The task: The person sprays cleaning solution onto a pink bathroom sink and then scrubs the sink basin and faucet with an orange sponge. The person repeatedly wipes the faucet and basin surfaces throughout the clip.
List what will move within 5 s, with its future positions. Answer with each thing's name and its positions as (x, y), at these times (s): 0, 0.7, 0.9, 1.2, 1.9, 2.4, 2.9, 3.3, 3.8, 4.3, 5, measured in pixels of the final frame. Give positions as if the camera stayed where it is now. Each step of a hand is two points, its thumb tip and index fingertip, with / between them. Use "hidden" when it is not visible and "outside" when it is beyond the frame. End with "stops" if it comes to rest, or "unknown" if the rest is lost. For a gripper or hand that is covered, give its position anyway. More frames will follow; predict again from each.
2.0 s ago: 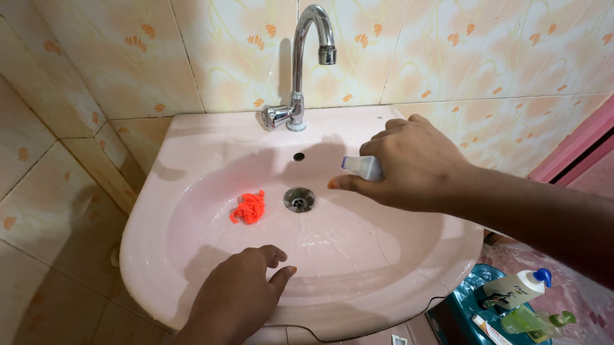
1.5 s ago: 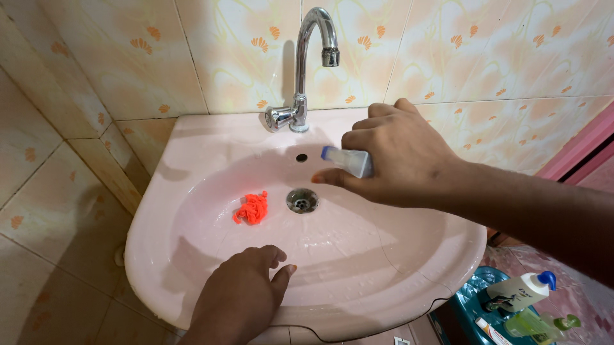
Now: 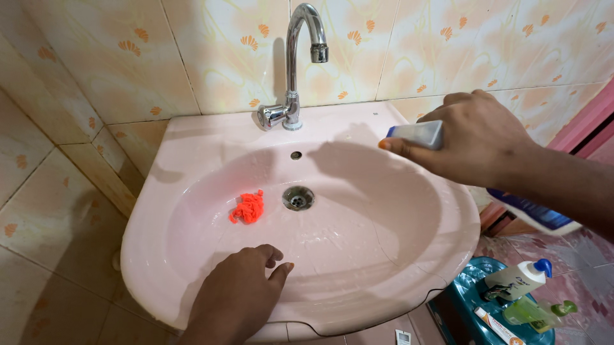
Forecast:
clear spray bottle with blue label: (508, 199) (469, 180) (460, 174) (467, 171) (545, 201) (558, 272) (421, 235) (448, 226) (588, 293) outside (589, 164)
left hand: (286, 267)/(274, 267) (287, 268)/(275, 268) (286, 267)/(274, 266) (286, 266)/(273, 264) (282, 266)/(269, 265) (268, 258)/(261, 245) (253, 257)/(260, 248) (263, 261)/(262, 250) (276, 258)/(268, 254) (259, 256)/(254, 250) (255, 253)/(248, 253)
right hand: (393, 151)/(440, 145) (357, 127)/(407, 136) (351, 124)/(394, 126) (362, 121)/(406, 123) (425, 154)/(496, 172) (398, 225)/(424, 219) (370, 273)/(412, 260) (400, 254)/(449, 252) (424, 242)/(459, 239) (461, 212)/(513, 233) (518, 86)/(504, 89)

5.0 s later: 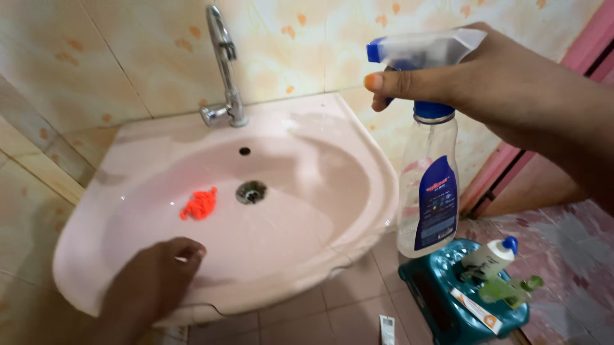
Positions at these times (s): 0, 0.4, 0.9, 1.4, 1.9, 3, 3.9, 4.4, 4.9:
clear spray bottle with blue label: (430, 158) (444, 105) (340, 79) (293, 57) (293, 66) (290, 43) stops
orange scrubbing sponge: (200, 204) (200, 204) (200, 204) (200, 204) (225, 201) (233, 176) (249, 121) (253, 50) (245, 54)
left hand: (197, 253)/(195, 253) (246, 233)/(238, 240) (258, 205)/(245, 185) (246, 233)/(240, 208) (225, 217)/(231, 215) (248, 191)/(248, 184) (264, 138)/(256, 138) (239, 66)/(244, 70) (242, 67)/(238, 67)
right hand: (379, 89)/(384, 91) (404, 41)/(406, 44) (349, 21)/(349, 19) (300, 2)/(304, 3) (299, 62)/(316, 47) (321, 115)/(343, 99) (272, 118)/(264, 125) (261, 55)/(260, 52) (256, 51)/(249, 47)

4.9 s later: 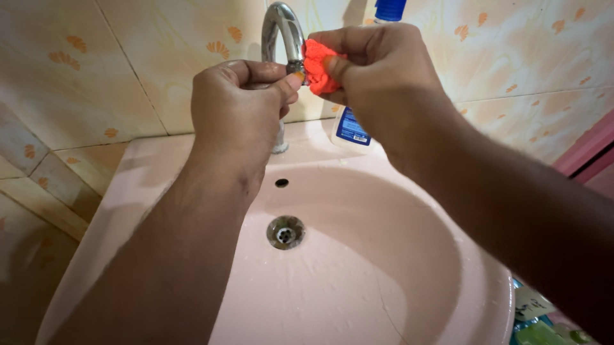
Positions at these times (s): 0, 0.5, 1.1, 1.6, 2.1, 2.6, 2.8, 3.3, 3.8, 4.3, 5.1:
orange scrubbing sponge: (319, 66) (319, 60) (289, 71) (311, 65) (301, 82) (307, 68) (298, 62) (307, 55) (308, 74) (309, 92) (307, 57)
left hand: (296, 78)/(288, 77) (297, 74)/(287, 79) (287, 66)/(255, 65) (304, 68)/(292, 59) (280, 81)/(282, 77) (269, 55)/(263, 59) (256, 47)/(261, 50) (261, 55)/(266, 58) (268, 73)/(259, 68) (279, 87)/(265, 80) (271, 86)/(260, 90)
right hand: (322, 57)/(307, 49) (327, 51)/(311, 49) (313, 47)/(288, 52) (322, 51)/(301, 50) (312, 70)/(308, 56) (314, 55)/(281, 56) (311, 68)/(282, 58) (319, 51)/(293, 38) (320, 62)/(293, 61) (317, 80)/(297, 75) (305, 48)/(290, 45)

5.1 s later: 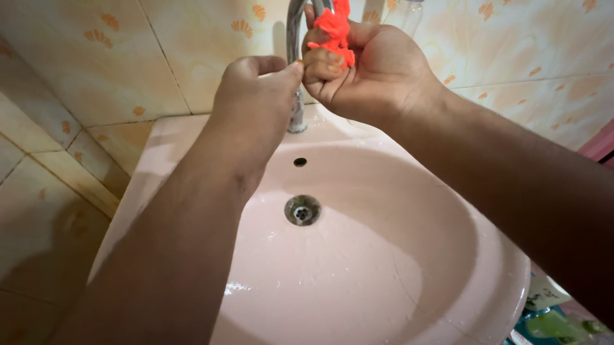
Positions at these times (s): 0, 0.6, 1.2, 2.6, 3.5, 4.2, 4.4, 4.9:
orange scrubbing sponge: (334, 34) (336, 42) (324, 68) (338, 1) (317, 24) (334, 63) (331, 81) outside
left hand: (297, 63)/(283, 70) (325, 32)/(315, 32) (310, 52)/(295, 49) (313, 39)/(331, 44) (341, 42)/(329, 48) (308, 37)/(294, 43) (321, 12)/(287, 23) outside/(322, 19)
right hand: (329, 26)/(315, 22) (347, 27)/(332, 50) (339, 58)/(323, 47) outside (341, 24)/(307, 1) (359, 45)/(325, 42) (346, 67)/(325, 70) outside

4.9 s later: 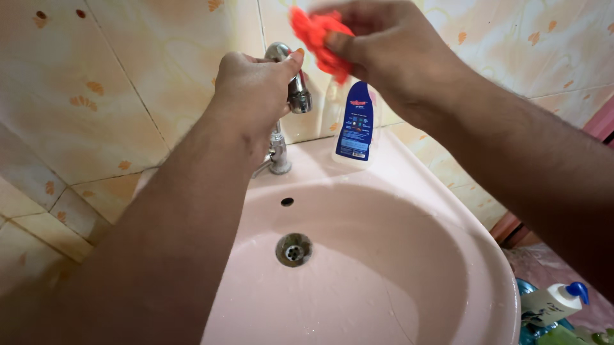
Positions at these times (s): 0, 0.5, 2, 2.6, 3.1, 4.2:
orange scrubbing sponge: (321, 41) (279, 45) hidden hidden hidden (259, 147)
left hand: (299, 54)/(298, 77) (301, 71)/(302, 69) (296, 71)/(294, 91) (299, 68)/(289, 78) (297, 66)/(299, 78) (253, 164)/(252, 156)
right hand: (325, 39)/(309, 28) (293, 55)/(260, 52) (281, 87)/(265, 77) (274, 105)/(266, 101) (278, 116)/(281, 94) (301, 174)/(295, 189)

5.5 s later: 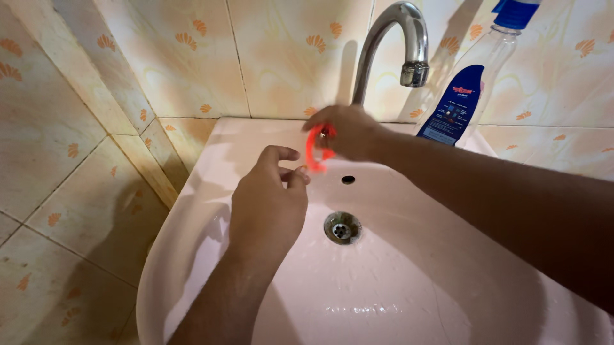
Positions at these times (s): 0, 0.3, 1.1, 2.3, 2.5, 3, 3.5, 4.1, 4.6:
orange scrubbing sponge: (318, 146) (355, 144) (370, 139) (342, 144) (367, 162) (360, 151) (364, 136) (368, 156) (325, 134)
left hand: (299, 171)/(292, 156) (323, 167)/(315, 165) (340, 163)/(336, 166) (340, 163)/(336, 170) (337, 165)/(335, 171) (341, 160)/(340, 163) (353, 166)/(349, 173) (338, 172)/(336, 177) (349, 183)/(344, 191)
right hand: (329, 132)/(313, 124) (367, 137)/(358, 129) (362, 144)/(369, 128) (355, 174)/(337, 157) (373, 158)/(365, 150) (370, 139)/(372, 126) (358, 142)/(353, 123) (362, 159)/(362, 143) (341, 148)/(321, 112)

